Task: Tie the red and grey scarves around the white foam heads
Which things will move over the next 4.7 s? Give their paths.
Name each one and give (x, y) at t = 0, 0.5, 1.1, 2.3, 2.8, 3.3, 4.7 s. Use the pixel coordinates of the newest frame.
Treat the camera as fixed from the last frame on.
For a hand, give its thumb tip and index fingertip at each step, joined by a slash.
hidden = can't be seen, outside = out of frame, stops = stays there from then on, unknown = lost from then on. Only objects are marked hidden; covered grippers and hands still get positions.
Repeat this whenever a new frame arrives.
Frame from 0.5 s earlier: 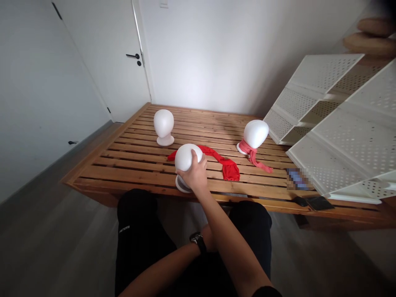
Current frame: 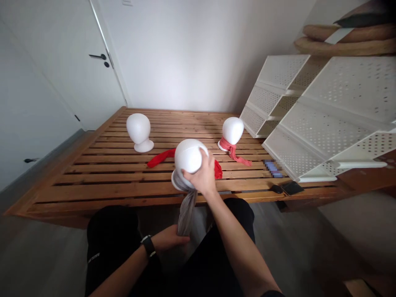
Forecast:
white foam head: (189, 162) (232, 146) (246, 142) (245, 141) (245, 146) stops
grey scarf: (186, 211) (208, 182) hidden (226, 162) stops
white foam head: (139, 131) (139, 131) (139, 131) (139, 131) (139, 131) (139, 131) (167, 145)
left hand: (190, 242)/(191, 242) (197, 192)/(196, 195) unknown
right hand: (185, 171)/(202, 149) (233, 147)/(248, 134) (243, 146)/(257, 132) (242, 145)/(256, 131) (244, 156)/(262, 146) (206, 198)/(204, 193) (207, 191)/(205, 184)

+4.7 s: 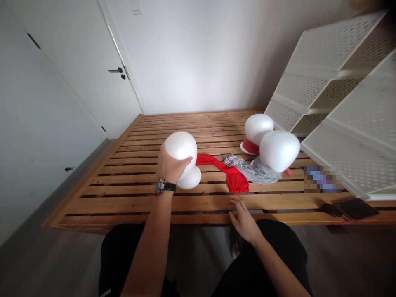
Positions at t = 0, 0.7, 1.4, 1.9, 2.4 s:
white foam head: (182, 156) (194, 175) stops
red scarf: (217, 163) (217, 163) (219, 164) (214, 164) (249, 108)
left hand: (189, 158)/(162, 141) (205, 184)/(173, 166) (176, 174)/(168, 167) (178, 124)/(179, 127) outside
right hand: (232, 212)/(228, 202) (231, 216)/(228, 205) (227, 212)/(223, 203) (228, 212)/(223, 204) (243, 217)/(238, 212)

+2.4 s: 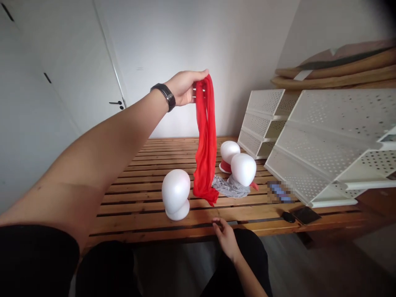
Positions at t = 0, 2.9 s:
red scarf: (206, 140) (178, 224)
left hand: (212, 70)/(210, 83) (172, 221)/(172, 222)
right hand: (215, 224)/(213, 220) (185, 216)/(187, 214)

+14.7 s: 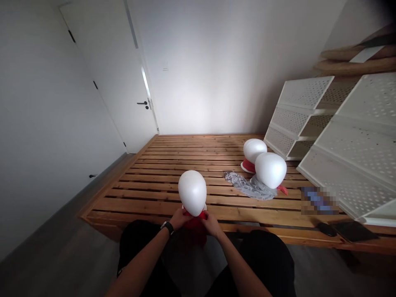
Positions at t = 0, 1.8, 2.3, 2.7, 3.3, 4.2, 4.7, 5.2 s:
white foam head: (192, 192) (191, 197) (192, 196) (193, 196) (192, 200) (200, 195) (286, 192) (296, 197)
red scarf: (195, 223) (183, 225) (184, 233) (182, 233) (180, 232) (209, 238) (244, 219) (260, 204)
left hand: (196, 217)/(194, 216) (191, 237)/(193, 238) (189, 250)/(185, 251) unknown
right hand: (200, 217)/(199, 216) (187, 223)/(202, 209) (189, 221)/(201, 210) (188, 220)/(202, 209) (192, 227)/(211, 198) (199, 198)/(211, 176) (292, 196)/(307, 175) (303, 200)/(314, 182)

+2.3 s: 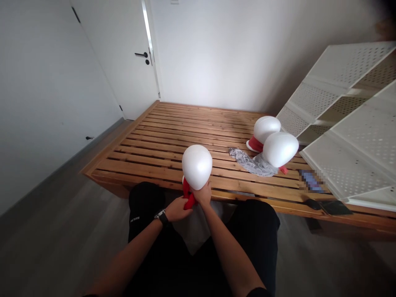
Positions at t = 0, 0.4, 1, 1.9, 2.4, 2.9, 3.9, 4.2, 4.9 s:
white foam head: (197, 167) (197, 166) (199, 170) (210, 165) (297, 170) (300, 176) stops
red scarf: (189, 197) (188, 196) (186, 195) (214, 202) (246, 190) (260, 180) (254, 175) stops
right hand: (192, 187)/(204, 179) (191, 187)/(204, 179) (198, 193)/(218, 169) (209, 168)/(225, 148) (304, 174)/(325, 156) (308, 179)/(324, 164) (267, 190)/(275, 178) (222, 203)/(225, 180) (225, 201)/(223, 180)

